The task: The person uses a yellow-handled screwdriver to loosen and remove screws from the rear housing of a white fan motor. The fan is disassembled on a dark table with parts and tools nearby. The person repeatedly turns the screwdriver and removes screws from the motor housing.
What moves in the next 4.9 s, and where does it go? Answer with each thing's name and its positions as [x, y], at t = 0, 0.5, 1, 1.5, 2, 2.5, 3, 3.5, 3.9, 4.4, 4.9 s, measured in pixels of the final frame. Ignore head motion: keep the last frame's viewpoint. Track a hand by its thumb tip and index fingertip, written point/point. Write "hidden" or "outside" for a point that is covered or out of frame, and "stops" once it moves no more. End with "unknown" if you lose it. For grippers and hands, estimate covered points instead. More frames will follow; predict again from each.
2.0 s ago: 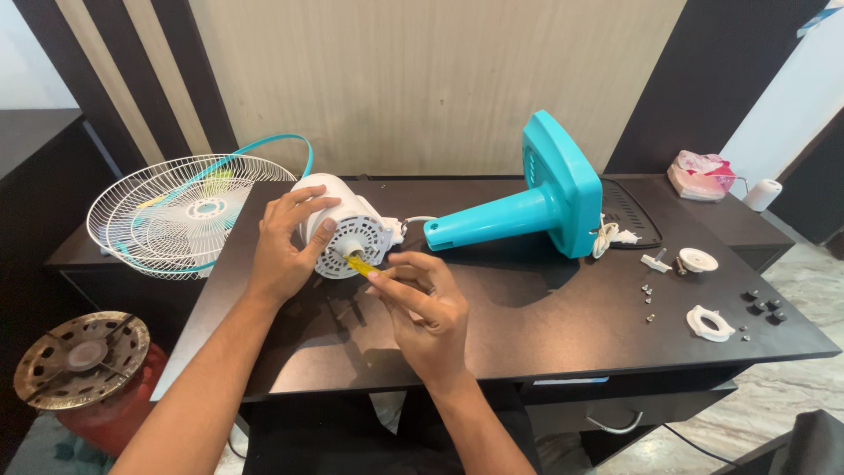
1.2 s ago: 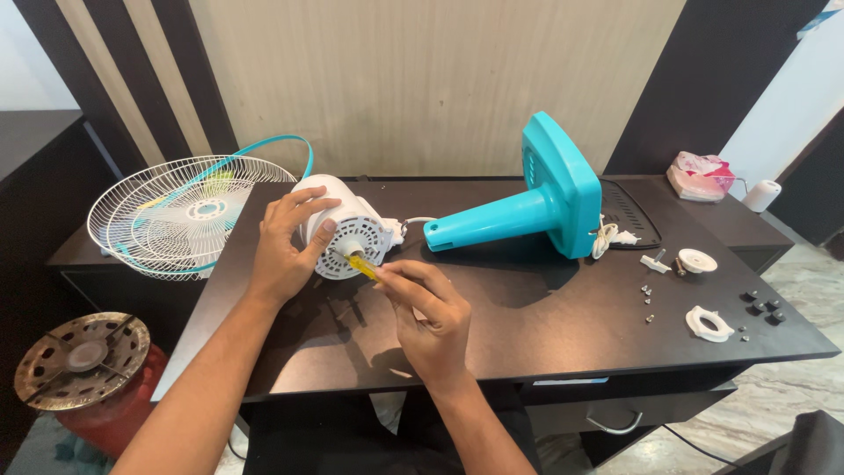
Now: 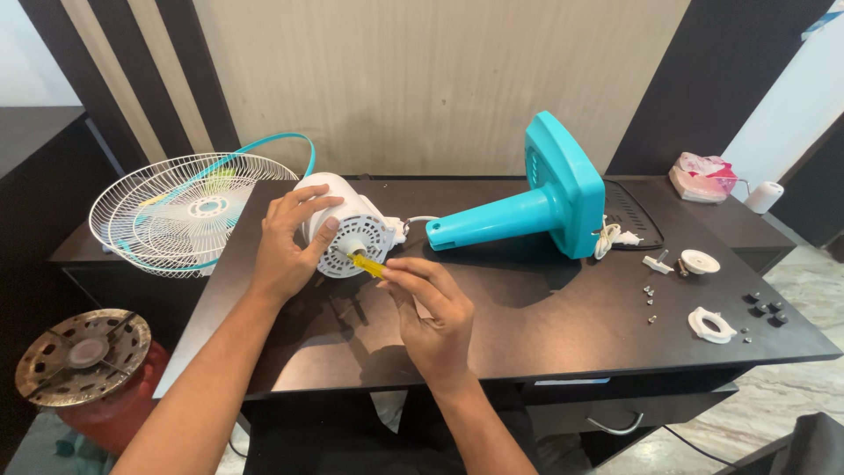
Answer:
yellow-handled screwdriver: [369, 267] [370, 264] [369, 266] [371, 263] [395, 267] [402, 285] [398, 288] [396, 292] stops
left hand: [339, 222]/[339, 202] [339, 222]/[339, 202] [339, 222]/[340, 203] [339, 222]/[340, 203] [324, 263]/[342, 238] [336, 258]/[343, 247] [335, 258]/[340, 248] [337, 257]/[345, 248] [339, 256]/[340, 250] [339, 257]/[345, 252] [337, 258]/[341, 246]
right hand: [382, 282]/[383, 270] [379, 286]/[381, 277] [379, 285]/[379, 277] [390, 280]/[385, 272] [411, 268]/[413, 258] [406, 269]/[412, 260] [402, 272]/[405, 266] stops

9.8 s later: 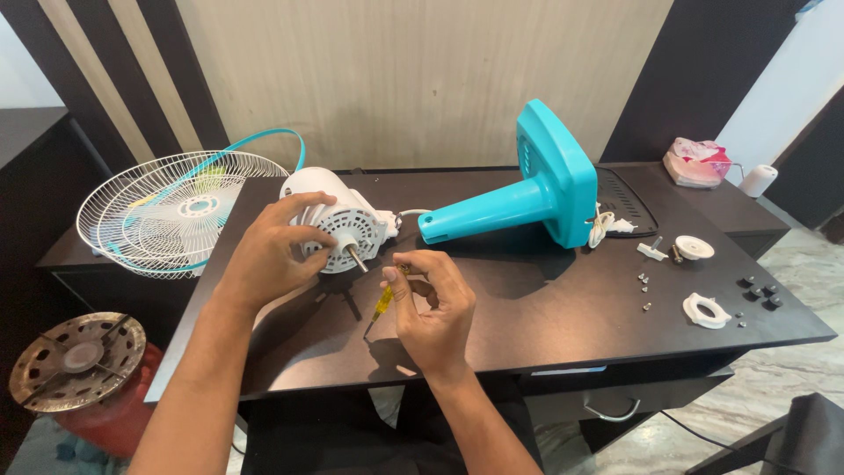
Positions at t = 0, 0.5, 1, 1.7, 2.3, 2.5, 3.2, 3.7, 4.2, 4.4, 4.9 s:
yellow-handled screwdriver: [384, 301] [384, 301] [384, 302] [387, 304] [446, 288] [468, 295] [616, 284] [632, 292] [678, 323] [683, 329] [691, 330]
small metal screw: hidden hidden hidden hidden [410, 244] [444, 251] [539, 272] [589, 284] [634, 311] stops
left hand: [329, 255]/[334, 245] [331, 257]/[333, 242] [332, 258]/[334, 246] [333, 256]/[336, 248] [408, 257]/[402, 236] [431, 271]/[423, 250] [495, 341]/[499, 326] [474, 315]/[480, 294] [321, 237]/[312, 229] [297, 251]/[295, 235] [327, 253]/[321, 288]
right hand: [385, 269]/[391, 260] [385, 269]/[391, 260] [385, 270]/[390, 259] [390, 270]/[392, 261] [407, 268]/[414, 246] [428, 273]/[436, 255] [584, 270]/[590, 266] [593, 283]/[604, 274] [634, 313]/[649, 308] [639, 320]/[659, 311] [659, 310]/[709, 298]

